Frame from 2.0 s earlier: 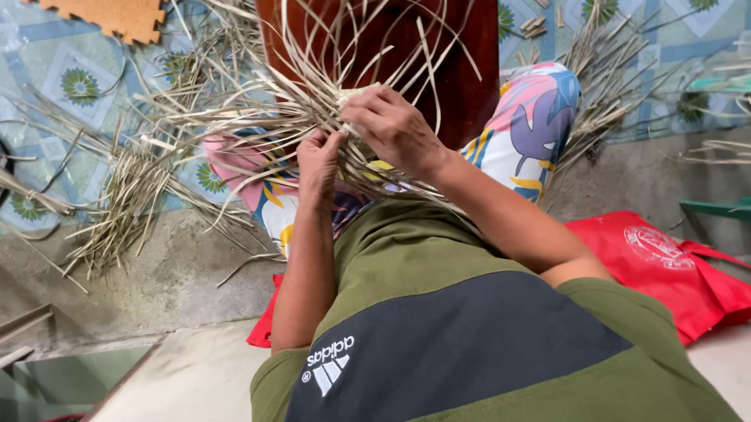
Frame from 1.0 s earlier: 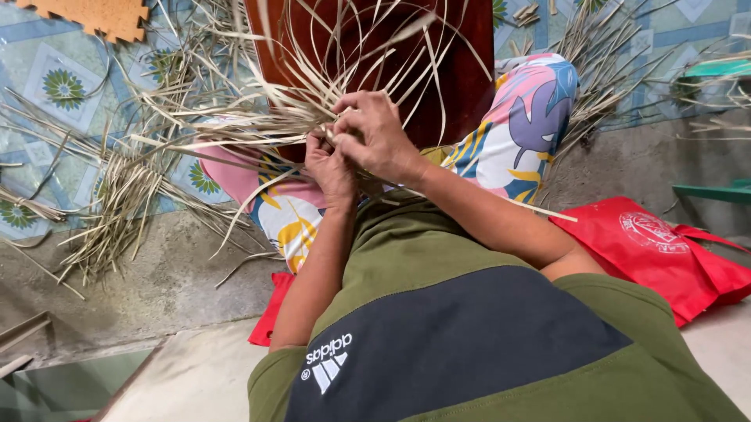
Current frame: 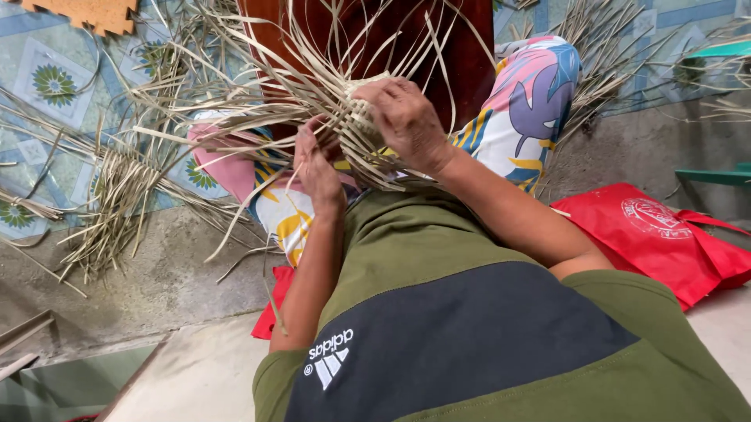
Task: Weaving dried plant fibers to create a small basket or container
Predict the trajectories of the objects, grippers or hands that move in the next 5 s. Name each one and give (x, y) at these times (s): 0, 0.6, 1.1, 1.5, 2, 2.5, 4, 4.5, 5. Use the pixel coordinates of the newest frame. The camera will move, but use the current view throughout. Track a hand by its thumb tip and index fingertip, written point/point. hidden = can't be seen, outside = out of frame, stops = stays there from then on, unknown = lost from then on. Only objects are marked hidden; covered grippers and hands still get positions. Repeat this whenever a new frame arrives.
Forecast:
small woven fiber basket with loose strands: (366, 111) (363, 116) (354, 121) (349, 127) (353, 99) (357, 103) (363, 102) (362, 116) (362, 118)
left hand: (309, 131)/(320, 120) (341, 140)/(337, 148) (332, 147)/(337, 154) (334, 163)/(338, 166) (331, 141)/(335, 143) (331, 141)/(338, 136) (335, 125)/(333, 119) (336, 123)/(344, 129) (330, 118)/(331, 116)
right hand: (369, 108)/(353, 99) (378, 120)/(366, 112) (378, 132)/(370, 110) (369, 154)/(357, 121) (353, 138)/(340, 116) (327, 120)/(330, 118) (341, 123)/(335, 128) (332, 105)/(327, 113) (329, 99)/(322, 100)

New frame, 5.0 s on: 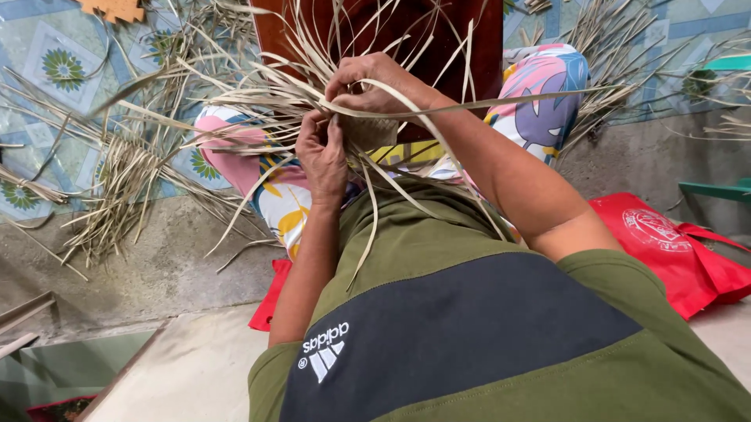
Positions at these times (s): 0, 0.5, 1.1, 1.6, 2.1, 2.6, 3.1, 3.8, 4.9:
left hand: (335, 118)/(336, 116) (336, 122)/(341, 129) (349, 126)/(349, 136) (344, 125)/(343, 130) (366, 133)/(363, 134) (360, 117)/(363, 137) (364, 126)/(364, 135) (360, 124)/(358, 143) (311, 158)/(298, 153)
right hand: (335, 100)/(328, 100) (349, 141)/(345, 137) (284, 39)/(288, 48) (344, 115)/(338, 110) (313, 81)/(318, 86) (386, 172)/(388, 175) (393, 177)/(391, 176) (338, 33)/(323, 24) (307, 205)/(301, 210)

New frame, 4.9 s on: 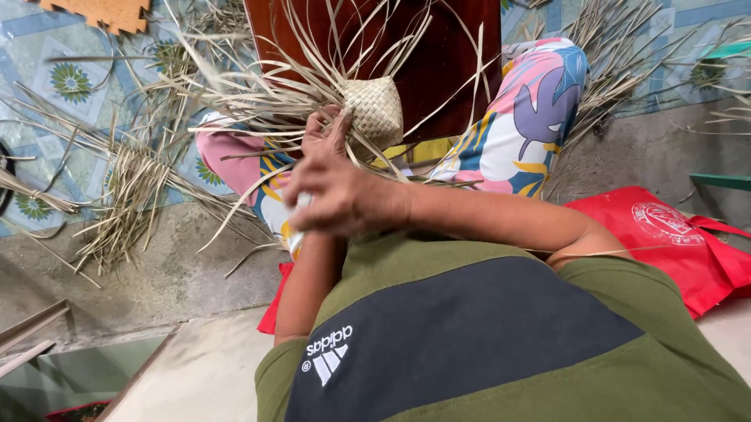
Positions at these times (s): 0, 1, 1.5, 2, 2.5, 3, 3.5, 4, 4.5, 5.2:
small woven fiber basket with loose strands: (368, 110) (361, 109) (361, 118) (368, 126) (372, 127) (382, 129) stops
left hand: (304, 159)/(290, 154) (334, 130)/(336, 145) (340, 135)/(345, 133) (341, 134)/(343, 129) (348, 136)/(350, 139) (355, 130)/(357, 131) (352, 135)/(355, 131) (359, 131)/(352, 150) (356, 133)/(361, 131) (361, 133)/(360, 126)
right hand: (299, 206)/(294, 211) (382, 137)/(359, 109) (330, 133)/(331, 126) (336, 124)/(337, 121) (344, 135)/(341, 139) (330, 116)/(333, 116) (365, 139)/(369, 145) (336, 107)/(324, 97) (374, 152)/(367, 150) (352, 107)/(357, 109)

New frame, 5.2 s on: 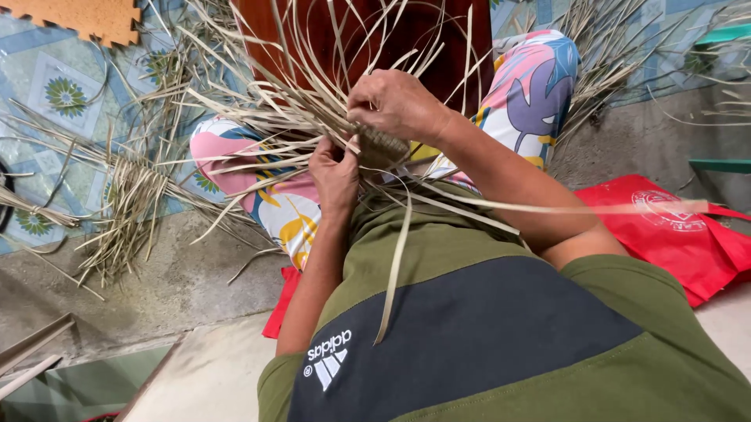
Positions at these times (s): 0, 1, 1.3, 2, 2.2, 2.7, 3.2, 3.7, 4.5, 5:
small woven fiber basket with loose strands: (375, 134) (370, 112) (371, 114) (369, 112) (366, 113) (370, 121) (366, 127) (363, 133) (369, 138) (371, 144)
left hand: (356, 138)/(355, 132) (345, 125)/(350, 135) (360, 128)/(356, 132) (355, 124)/(350, 129) (346, 121)/(341, 121) (352, 128)/(345, 125) (349, 123)/(342, 118) (326, 128)/(334, 125) (352, 156)/(356, 160) (344, 161)/(352, 151)
right hand: (345, 113)/(351, 115) (367, 155)/(358, 154) (349, 147)/(342, 131) (357, 166)/(360, 182) (396, 166)/(420, 174) (366, 81)/(360, 78) (336, 136)/(333, 135) (339, 142)/(320, 128) (377, 155)/(343, 144) (348, 147)/(349, 147)

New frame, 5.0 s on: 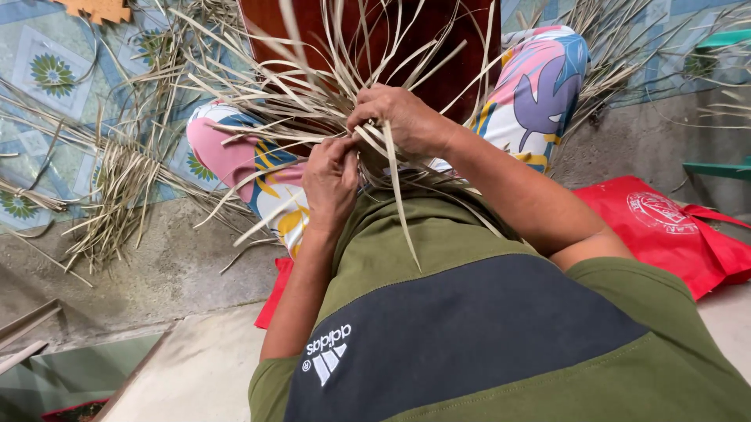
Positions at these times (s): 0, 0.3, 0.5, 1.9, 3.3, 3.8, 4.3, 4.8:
small woven fiber basket with loose strands: (378, 134) (384, 133) (384, 133) (393, 132) (391, 127) (392, 130) (392, 127) (391, 133)
left hand: (350, 150)/(358, 140) (362, 149)/(363, 139) (362, 147)/(367, 139) (373, 139)/(375, 145) (371, 135)/(374, 148) (368, 131)/(365, 136) (381, 139)/(377, 152) (382, 146)/(379, 145)
right hand: (354, 136)/(355, 136) (353, 134)/(350, 130) (360, 131)/(351, 130) (366, 136)/(368, 135) (320, 52)/(320, 60) (361, 122)/(362, 119) (391, 158)/(388, 160) (370, 105)/(364, 105)

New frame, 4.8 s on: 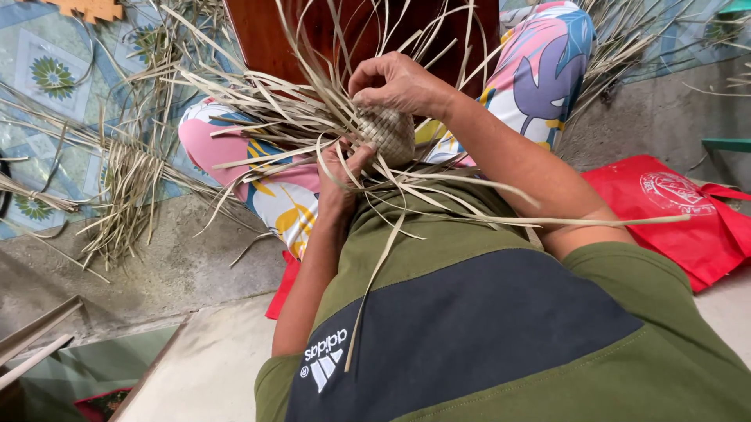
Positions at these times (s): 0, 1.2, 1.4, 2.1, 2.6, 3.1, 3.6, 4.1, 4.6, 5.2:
small woven fiber basket with loose strands: (381, 130) (345, 94) (344, 78) (341, 93) (328, 83) (326, 45) (339, 95) (341, 96) (344, 95) (352, 101)
left hand: (373, 143)/(370, 142) (352, 115)/(347, 125) (353, 99)/(342, 108) (198, 58)/(199, 62) (318, 113)/(306, 109) (313, 47)/(292, 33) (336, 126)/(333, 126) (329, 111)/(336, 110) (340, 103)/(329, 103) (328, 104)/(320, 103)
right hand: (358, 102)/(352, 101) (353, 91)/(355, 93) (361, 142)/(374, 116) (370, 154)/(384, 166) (339, 162)/(361, 136) (396, 93)/(377, 86) (420, 140)/(390, 63) (341, 110)/(335, 82) (332, 102)/(320, 93) (301, 155)/(296, 158)

